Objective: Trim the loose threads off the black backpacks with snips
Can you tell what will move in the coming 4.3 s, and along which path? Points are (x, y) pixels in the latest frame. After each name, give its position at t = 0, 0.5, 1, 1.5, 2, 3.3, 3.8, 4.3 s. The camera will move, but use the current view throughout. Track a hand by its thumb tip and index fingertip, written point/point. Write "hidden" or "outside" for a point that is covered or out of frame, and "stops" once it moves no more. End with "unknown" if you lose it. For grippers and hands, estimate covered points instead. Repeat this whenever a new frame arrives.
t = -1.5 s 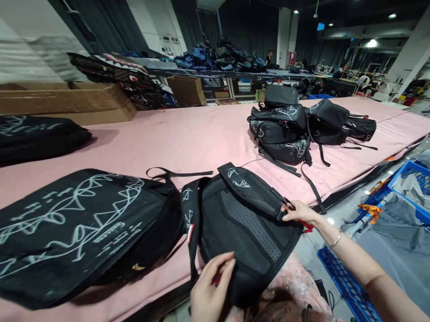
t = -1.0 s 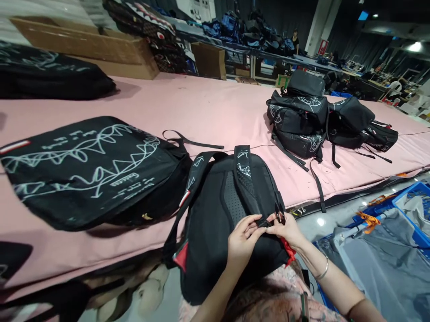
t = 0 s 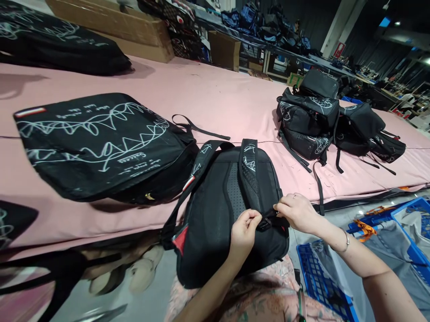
left hand: (259, 217)/(259, 220) (256, 212)/(256, 217) (258, 212)/(258, 217) (259, 212)/(259, 216) (259, 211)/(257, 216) (259, 206)/(251, 209) stops

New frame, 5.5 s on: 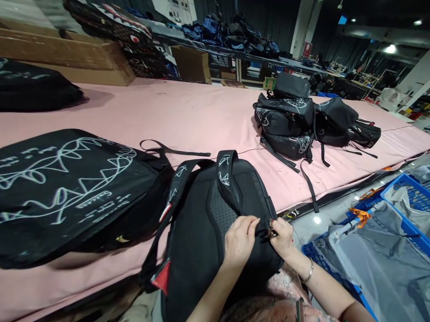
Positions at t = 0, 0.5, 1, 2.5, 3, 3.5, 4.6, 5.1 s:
black backpack with white-patterned straps: (220, 234) (223, 196) (222, 205) hidden hidden (219, 222) (213, 241) (213, 240)
thread snips with red ribbon: (271, 232) (266, 235) (269, 235) hidden hidden (263, 236) (234, 234) (236, 230)

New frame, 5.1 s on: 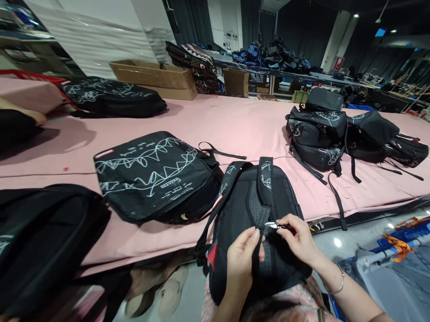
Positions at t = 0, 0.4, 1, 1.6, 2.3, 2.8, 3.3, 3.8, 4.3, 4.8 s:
black backpack with white-patterned straps: (257, 229) (257, 231) (258, 230) (257, 231) (262, 230) (262, 233) (269, 183) (264, 178) (275, 181) (270, 182)
thread snips with red ribbon: (275, 225) (282, 214) (273, 233) (301, 214) (308, 207) (298, 204) (319, 201) (315, 205) (321, 171) (320, 160)
left hand: (261, 232)/(262, 231) (268, 237)/(272, 236) (265, 238)/(268, 237) (222, 234)/(229, 234) (241, 249)/(236, 242) (221, 228)/(219, 221) (225, 197)/(212, 178) (216, 180)/(208, 164) (242, 184)/(218, 155) (233, 177)/(246, 169)
right hand: (280, 228)/(278, 226) (271, 218)/(278, 223) (281, 233)/(277, 231) (300, 218)/(298, 211) (301, 206)/(299, 205) (293, 206)/(292, 207) (309, 198)/(308, 194) (310, 199)/(307, 192) (317, 165)/(314, 150) (316, 157)/(312, 144)

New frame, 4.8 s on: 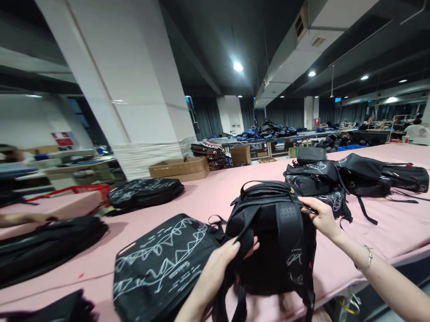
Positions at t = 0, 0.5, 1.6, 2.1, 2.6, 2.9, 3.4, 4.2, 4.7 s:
black backpack with white-patterned straps: (272, 241) (273, 239) (287, 255) (292, 231) (289, 262) (293, 303) (294, 308) (300, 302) (302, 302)
thread snips with red ribbon: (309, 210) (312, 205) (323, 222) (294, 239) (285, 246) (289, 247) (313, 287) hidden hidden
left hand: (241, 244)/(252, 234) (245, 237)/(243, 220) (283, 229)/(280, 224) unknown
right hand: (305, 208)/(299, 199) (308, 204)/(303, 196) (322, 220)/(312, 206) (291, 245)/(285, 222) (272, 238)/(271, 242) (279, 241)/(275, 246) (309, 289)/(311, 286) (310, 285)/(313, 280) (313, 295)/(317, 288)

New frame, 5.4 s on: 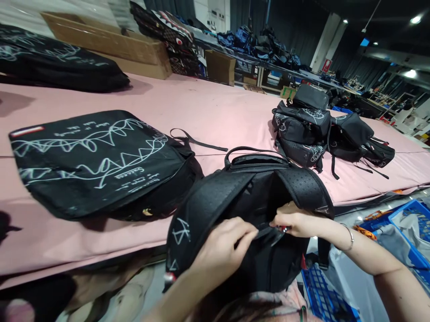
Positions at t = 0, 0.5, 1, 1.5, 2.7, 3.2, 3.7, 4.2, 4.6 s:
black backpack with white-patterned straps: (252, 228) (257, 226) (253, 223) (246, 225) (265, 177) (244, 152) (254, 150) (263, 155) (263, 154)
thread snips with red ribbon: (284, 230) (276, 239) (284, 205) (271, 204) (303, 213) (254, 206) (255, 210) (264, 216) (267, 218)
left hand: (253, 230)/(258, 234) (258, 217)/(262, 223) (251, 214)/(254, 219) (251, 212)/(252, 215) (234, 143)/(235, 132) (233, 196)/(213, 170) (244, 174)/(230, 168) (250, 204)/(251, 196) (248, 208)/(251, 211)
right hand: (276, 229)/(276, 230) (276, 222)/(279, 228) (275, 209)/(276, 208) (263, 216)/(270, 212) (299, 214)/(295, 205) (258, 204)/(245, 201) (260, 212)/(246, 208) (267, 210)/(260, 212) (267, 211)/(262, 215)

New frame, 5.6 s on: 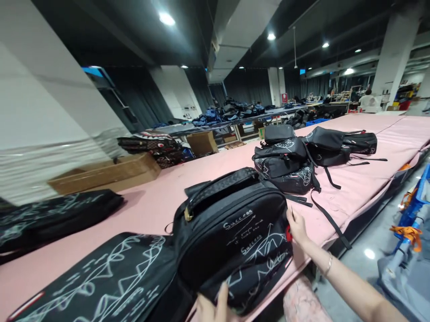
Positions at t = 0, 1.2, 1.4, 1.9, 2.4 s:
black backpack with white-patterned straps: (235, 243) (247, 214) (246, 215) (247, 213) (242, 213)
thread snips with red ribbon: (289, 224) (277, 281) (279, 282) (279, 285) (281, 290)
right hand: (287, 214)/(282, 213) (283, 274)/(268, 275) (282, 274)/(270, 278) (278, 275)/(273, 280) (275, 279)/(275, 287)

